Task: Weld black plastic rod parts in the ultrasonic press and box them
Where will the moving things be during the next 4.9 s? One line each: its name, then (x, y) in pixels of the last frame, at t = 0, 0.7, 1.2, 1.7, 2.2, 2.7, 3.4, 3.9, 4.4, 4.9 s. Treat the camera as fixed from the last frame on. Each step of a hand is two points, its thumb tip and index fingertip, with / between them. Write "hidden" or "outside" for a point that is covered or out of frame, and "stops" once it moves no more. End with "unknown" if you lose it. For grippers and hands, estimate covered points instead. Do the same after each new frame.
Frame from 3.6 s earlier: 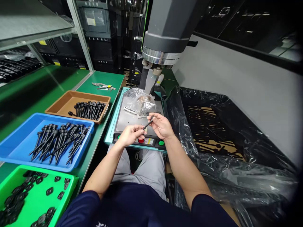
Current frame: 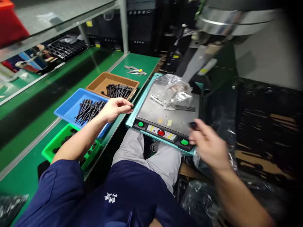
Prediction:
black plastic rod: (195, 128) (191, 133) (190, 130) (192, 130) (192, 132) (185, 111) (180, 92) (178, 90) (177, 91) (177, 95)
small black plastic cap: (132, 107) (187, 119) (184, 122) (186, 122) (187, 125) hidden hidden hidden hidden hidden
left hand: (134, 108)/(132, 105) (187, 120)/(184, 115) (186, 125)/(182, 119) (187, 125)/(182, 121) (187, 128)/(184, 124) (178, 115)/(175, 111) (181, 86)/(175, 89) (177, 89)/(172, 91) (175, 91)/(170, 93) (159, 104)/(157, 106)
right hand: (187, 129)/(187, 122) (187, 125)/(182, 124) (183, 127)/(179, 124) (185, 128)/(181, 125) (187, 130)/(183, 128) unknown

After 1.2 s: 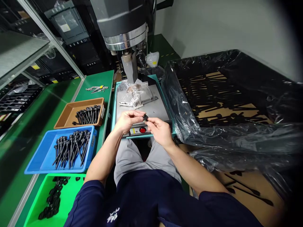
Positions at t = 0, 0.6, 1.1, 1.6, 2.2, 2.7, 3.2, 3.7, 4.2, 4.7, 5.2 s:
black plastic rod: (149, 123) (149, 122) (151, 123) (141, 109) (133, 96) (131, 95) (132, 95) (133, 98) stops
left hand: (145, 120)/(142, 116) (146, 119)/(143, 117) (148, 121)/(147, 119) (140, 114)/(139, 111) (131, 91)/(129, 95) (130, 94)/(128, 97) (130, 96)/(128, 98) (126, 111)/(126, 113) (126, 129)/(129, 136) (131, 127)/(129, 136) (128, 108)/(129, 115)

